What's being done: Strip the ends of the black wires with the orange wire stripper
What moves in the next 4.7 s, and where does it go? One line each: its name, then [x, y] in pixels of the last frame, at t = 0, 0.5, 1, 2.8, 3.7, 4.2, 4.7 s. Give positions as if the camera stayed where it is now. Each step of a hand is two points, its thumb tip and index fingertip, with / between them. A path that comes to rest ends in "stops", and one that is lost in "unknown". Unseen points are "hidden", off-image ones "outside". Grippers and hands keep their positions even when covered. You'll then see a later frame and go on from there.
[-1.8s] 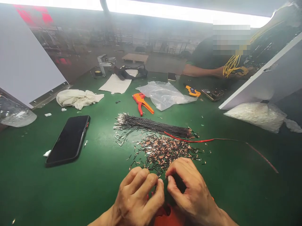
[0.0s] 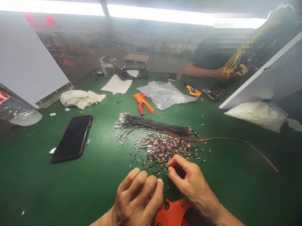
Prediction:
orange and red wire stripper: [171, 213] [171, 213] [171, 213] [176, 176] [171, 187] stops
left hand: [155, 188]/[163, 183] [151, 172]/[156, 176] [148, 171]/[155, 169] [143, 172]/[147, 176] [151, 185]/[154, 201] [153, 189]/[160, 198] [153, 191]/[161, 201]
right hand: [173, 167]/[168, 172] [172, 164]/[163, 165] [176, 163]/[171, 159] [182, 221]/[162, 206] outside/[141, 202] [172, 220]/[146, 211] [171, 219]/outside

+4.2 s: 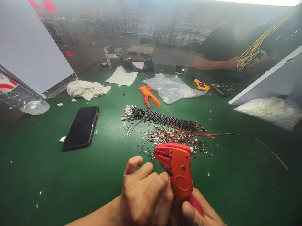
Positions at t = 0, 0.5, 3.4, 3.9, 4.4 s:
orange and red wire stripper: [180, 177] [179, 176] hidden hidden [228, 156]
left hand: [164, 178]/[171, 187] [164, 180]/[172, 189] [156, 114]/[154, 111] [151, 103]/[155, 106] [137, 73]/[141, 78]
right hand: [185, 207]/[156, 197] [183, 205]/[168, 214] unknown

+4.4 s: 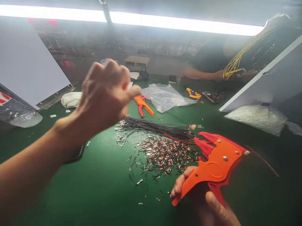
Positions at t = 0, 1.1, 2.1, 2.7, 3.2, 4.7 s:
orange and red wire stripper: [215, 168] [217, 145] [218, 146] [210, 154] [191, 169] [179, 181]
single black wire: hidden hidden [178, 114] [158, 134] [147, 147] [109, 179]
left hand: [126, 90]/[132, 92] [167, 107]/[176, 111] [166, 114]/[167, 119] [164, 140]/[155, 142] [162, 146]/[154, 149] [127, 162]/[134, 171]
right hand: [211, 186]/[190, 174] [204, 156]/[198, 145] [202, 160]/[199, 144] [200, 181]/[187, 158] [196, 216]/[169, 182] outside/[161, 205]

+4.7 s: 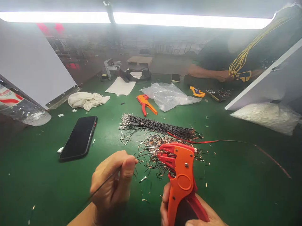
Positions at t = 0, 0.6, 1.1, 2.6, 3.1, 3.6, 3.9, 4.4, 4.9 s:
orange and red wire stripper: [183, 178] [201, 169] [199, 165] [234, 148] [267, 157] [229, 161] [209, 163] [187, 175] [188, 177]
single black wire: [113, 175] [122, 174] [118, 197] hidden hidden [154, 193] [123, 175] [140, 189] [136, 195]
left hand: [130, 158]/[137, 167] [140, 158]/[144, 173] [148, 168]/[153, 177] unknown
right hand: outside/[164, 202] [202, 215]/[177, 174] [197, 196]/[175, 159] [221, 163]/[213, 139] [256, 172]/[234, 135] unknown

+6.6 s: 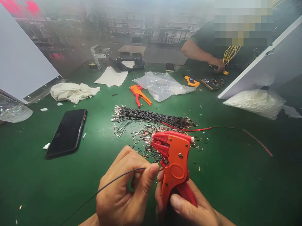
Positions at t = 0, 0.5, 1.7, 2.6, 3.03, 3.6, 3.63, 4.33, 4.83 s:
orange and red wire stripper: [176, 168] [172, 168] [177, 169] [172, 171] [173, 171] [177, 168] [177, 168] [181, 174] [184, 179]
single black wire: [109, 184] [105, 182] [150, 198] [115, 191] [119, 198] [121, 196] [117, 196] [79, 158] [84, 162]
left hand: [151, 166]/[158, 178] [146, 163]/[153, 174] [151, 180]/[156, 189] [146, 169]/[152, 186] [147, 172]/[151, 188] [146, 169]/[150, 186] [145, 168]/[149, 183] [131, 141]/[135, 146] [139, 148]/[142, 155]
right hand: [172, 198]/[158, 186] [179, 207]/[155, 186] [181, 202]/[164, 199] [180, 214]/[157, 201] [174, 201]/[164, 212] [176, 192]/[169, 205] [177, 194]/[168, 204] unknown

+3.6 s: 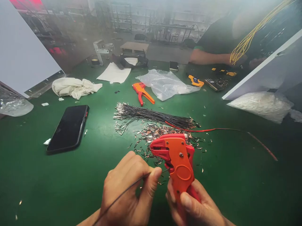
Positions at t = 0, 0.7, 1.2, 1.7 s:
orange and red wire stripper: [181, 169] [186, 176] [189, 181] [185, 183]
single black wire: [120, 196] [83, 156] [88, 161] [88, 164]
left hand: [150, 169]/[154, 184] [137, 141]/[141, 146] [145, 148]/[147, 155] [146, 150]/[149, 158]

